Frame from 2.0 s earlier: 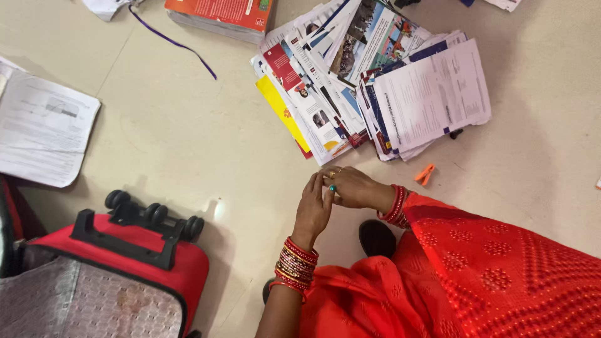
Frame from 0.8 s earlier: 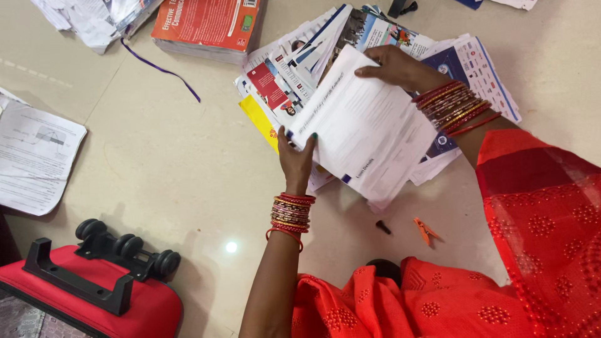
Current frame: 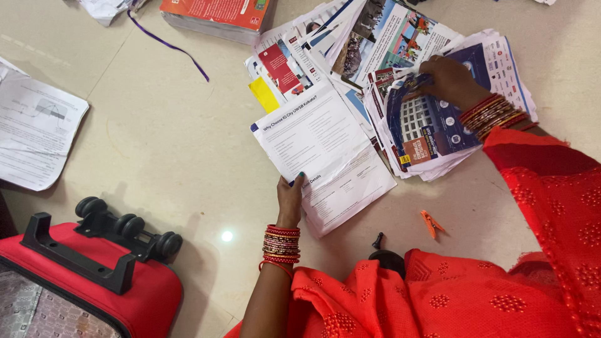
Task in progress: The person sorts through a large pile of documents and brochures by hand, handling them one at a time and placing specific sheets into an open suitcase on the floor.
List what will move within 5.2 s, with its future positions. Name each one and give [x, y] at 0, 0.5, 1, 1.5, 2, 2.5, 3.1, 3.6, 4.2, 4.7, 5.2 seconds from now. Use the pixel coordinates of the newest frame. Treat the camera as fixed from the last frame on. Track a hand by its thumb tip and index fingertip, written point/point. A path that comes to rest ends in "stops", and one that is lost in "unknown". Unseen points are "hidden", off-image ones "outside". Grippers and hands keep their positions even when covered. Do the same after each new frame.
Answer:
white printed information sheet: [324, 158] [322, 189] [270, 160] [259, 163] [256, 165] hidden hidden hidden hidden hidden hidden
blue university brochure: [451, 111] [367, 100] [342, 168] [320, 178] [319, 175] [291, 192] hidden hidden hidden hidden hidden
profile evaluation form with QR codes: hidden [468, 137] [468, 137] [468, 119] [471, 121] [331, 177] [308, 198] [310, 200] hidden hidden hidden
white sheet with grey box: hidden hidden hidden hidden hidden [456, 133] [424, 161] [440, 110] [330, 183] [320, 192] [132, 249]
left hand: [302, 174]/[299, 168] [304, 182]/[304, 175] [291, 185]/[300, 177] [297, 190]/[296, 186] [296, 190]/[295, 185] [301, 190]/[302, 185] [297, 194]/[291, 189] [299, 196]/[293, 189] [296, 197]/[289, 191] [301, 195]/[298, 183] [138, 241]/[146, 212]
right hand: [421, 90]/[422, 76] [404, 56]/[406, 46] [361, 120]/[363, 115] [401, 98]/[395, 78] [423, 91]/[428, 86] [353, 104]/[359, 91] [418, 140]/[421, 115] [448, 58]/[447, 46] [351, 155]/[354, 147] [341, 155]/[353, 138] [215, 175]/[211, 142]

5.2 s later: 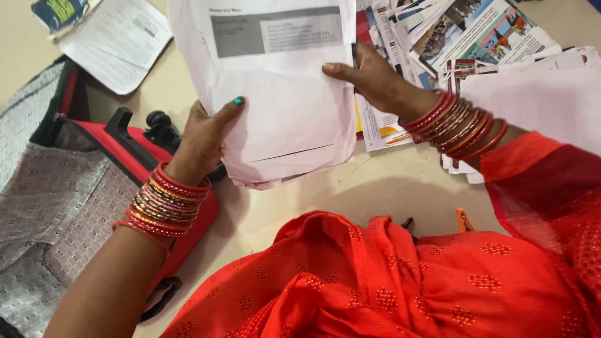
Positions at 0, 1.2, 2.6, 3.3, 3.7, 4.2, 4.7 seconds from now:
white sheet with grey box: [277, 84] [183, 171] [157, 162] stops
blank pale pink sheet: [535, 108] [535, 108] [535, 108] [535, 108] [595, 61] [589, 68] [568, 80]
pile of colourful brochures: [441, 47] [441, 47] [441, 47] [441, 47] outside [456, 10] [447, 27]
stack of loose white papers: [521, 108] [521, 108] [521, 108] [521, 108] [590, 46] [586, 49] [572, 66]
left hand: [247, 104]/[252, 87] [195, 181]/[190, 174] [104, 118]/[76, 105] [414, 124]/[400, 93] [409, 99]/[375, 91] [417, 87]/[395, 83] [395, 95]/[385, 89]
right hand: [330, 70]/[324, 48] [216, 146]/[217, 126] [422, 73]/[417, 61] [472, 105]/[495, 58] [484, 93]/[494, 73] [475, 99]/[492, 66] [463, 100]/[479, 74]

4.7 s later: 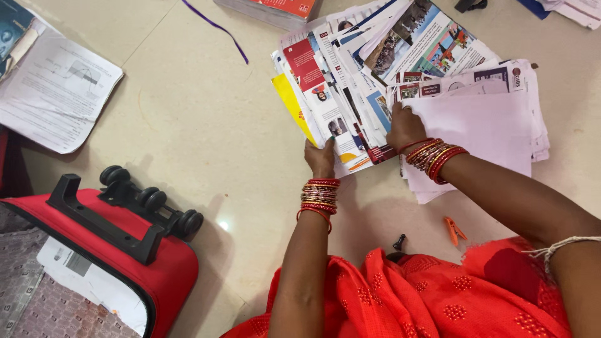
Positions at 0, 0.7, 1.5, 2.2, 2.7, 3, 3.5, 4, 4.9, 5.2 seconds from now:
blank pale pink sheet: [471, 133] [367, 174] [369, 156] [301, 195] [301, 193] [300, 195] [305, 248] hidden hidden hidden
crumpled printed sheet with logo: hidden hidden hidden [373, 177] [380, 129] [338, 177] [284, 200] [284, 206] [277, 205] [278, 205]
maroon and white flyer: [460, 84] [366, 139] [390, 145] [390, 145] [390, 145] [390, 145] [390, 145] [359, 168] [370, 151] [365, 142]
pile of colourful brochures: [362, 83] [268, 104] stops
stack of loose white papers: [471, 127] [356, 184] [321, 205] stops
left hand: [332, 138]/[322, 132] [235, 137]/[226, 112] [287, 174]/[286, 169] [253, 208]/[253, 204] [253, 209]/[253, 204] [259, 209]/[259, 204] [261, 203]/[261, 199] [258, 212]/[253, 204] [250, 214]/[247, 207] [249, 214]/[248, 209]
right hand: [393, 132]/[400, 107] [288, 157]/[293, 144] [363, 126]/[370, 123] [361, 158]/[363, 140] [404, 92]/[404, 90] [346, 127]/[341, 119] [290, 168]/[294, 161] [326, 151]/[333, 132] [402, 91]/[410, 94] [403, 87]/[412, 88]

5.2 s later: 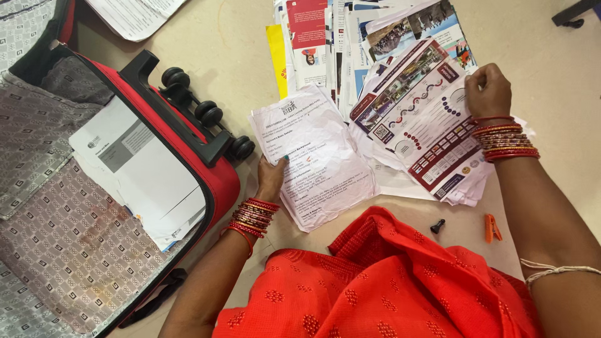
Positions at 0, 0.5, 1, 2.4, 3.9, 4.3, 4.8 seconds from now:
crumpled printed sheet with logo: [315, 158] [314, 158] [313, 157] [291, 130] hidden hidden hidden
maroon and white flyer: [423, 117] [447, 98] [429, 109] [337, 172] [325, 157] [308, 128] [44, 176]
left hand: [286, 158]/[282, 154] [287, 157]/[283, 150] [286, 157]/[281, 151] [289, 163]/[291, 156] [297, 157]/[302, 158] [268, 138]/[275, 132] [3, 185]/[3, 182]
right hand: [467, 79]/[474, 82] [484, 79]/[484, 80] [409, 127]/[433, 99] [296, 190]/[288, 185] [317, 114]/[318, 83] [339, 138]/[338, 133] [115, 147]/[103, 112]

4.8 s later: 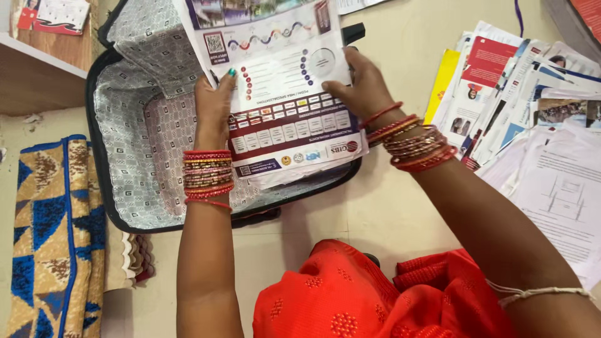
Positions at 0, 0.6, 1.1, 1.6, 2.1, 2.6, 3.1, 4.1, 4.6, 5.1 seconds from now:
maroon and white flyer: [280, 80] [286, 113] [291, 108] [303, 110] stops
printed sheet with diagram: [562, 199] [562, 199] [562, 199] [567, 204] [471, 190] [442, 183] [440, 188] hidden hidden hidden
printed worksheet: hidden hidden hidden hidden [565, 219] [560, 220] [565, 209] [435, 188] [428, 188] [427, 178]
crumpled blank sheet: hidden hidden hidden hidden hidden hidden hidden [583, 199] [552, 215] [542, 178]
left hand: [236, 72]/[233, 70] [264, 117]/[249, 107] [322, 135]/[314, 102] [382, 42]/[388, 23] [453, 192]/[454, 176] [412, 179]/[414, 175] [412, 177]/[415, 169] [409, 177]/[408, 176] [401, 177]/[402, 177] [407, 173]/[410, 172]
right hand: [325, 85]/[333, 56] [315, 128]/[308, 116] [504, 146]/[520, 129] [518, 179]/[533, 174] [456, 166]/[456, 167] [560, 201]/[595, 187] [600, 192]/outside [453, 153]/[455, 133] [578, 157]/[589, 154] [576, 121]/[577, 116]

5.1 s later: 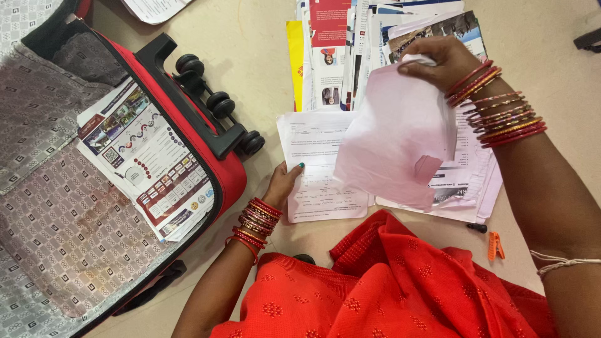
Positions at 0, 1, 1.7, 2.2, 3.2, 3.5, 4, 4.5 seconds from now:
crumpled blank sheet: [396, 136] [325, 165] [324, 165] hidden hidden hidden hidden hidden
torn profile evaluation form with QR codes: [455, 183] [433, 144] [463, 151] [334, 168] [321, 159] [323, 158] [318, 160] [342, 163]
lined notebook sheet: hidden hidden hidden [528, 140] outside outside [412, 79] [375, 88]
left hand: [302, 166]/[306, 163] [300, 168]/[298, 168] [299, 164]/[301, 162] [294, 167]/[299, 163] [301, 164]/[297, 158] [300, 162]/[297, 154] [287, 166]/[289, 152] [311, 160]/[311, 154]
right hand: [402, 72]/[402, 67] [426, 100]/[429, 77] [450, 82]/[443, 83] [319, 111]/[323, 107] [556, 204]/[567, 214] [564, 194]/[557, 204] [361, 144]/[361, 137] [359, 193]/[353, 184]

